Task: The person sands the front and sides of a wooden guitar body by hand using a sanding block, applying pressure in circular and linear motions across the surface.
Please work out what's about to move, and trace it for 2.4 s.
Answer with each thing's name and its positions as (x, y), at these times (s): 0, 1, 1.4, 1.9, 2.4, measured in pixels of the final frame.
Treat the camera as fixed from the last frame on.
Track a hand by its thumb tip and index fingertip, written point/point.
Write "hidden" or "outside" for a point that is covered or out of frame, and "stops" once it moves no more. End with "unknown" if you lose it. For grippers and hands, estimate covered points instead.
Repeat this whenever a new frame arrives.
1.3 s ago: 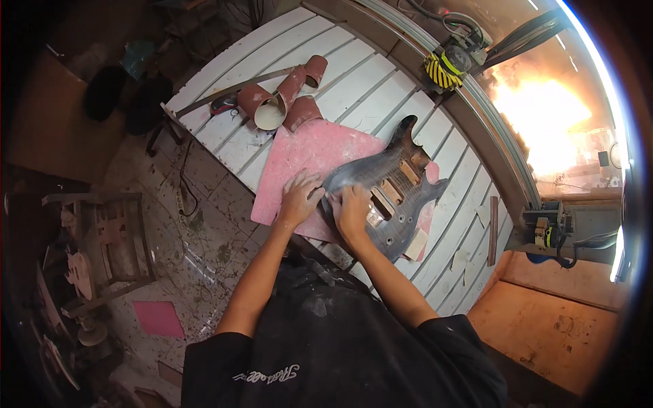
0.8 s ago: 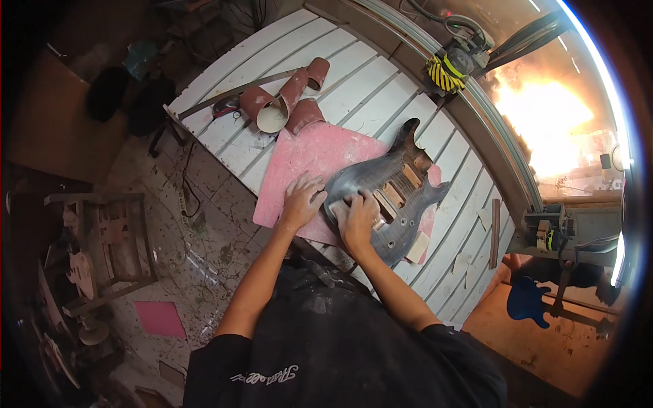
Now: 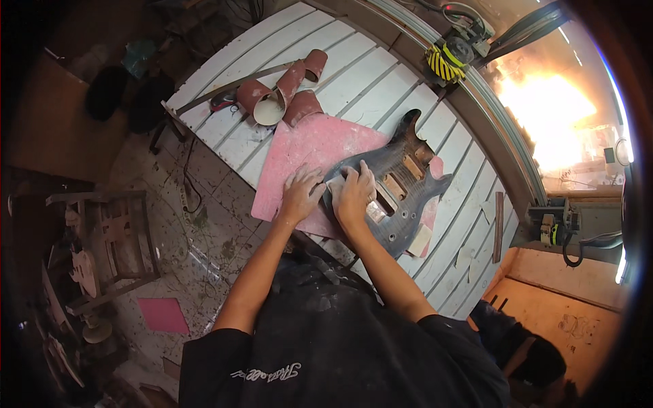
pale sanding pad: (338, 189) (341, 197) (337, 193) (343, 218) (338, 210)
right hand: (334, 192)/(348, 177) (331, 194)/(350, 173) (331, 197)/(353, 174) (337, 216)/(360, 191) (331, 212)/(357, 185)

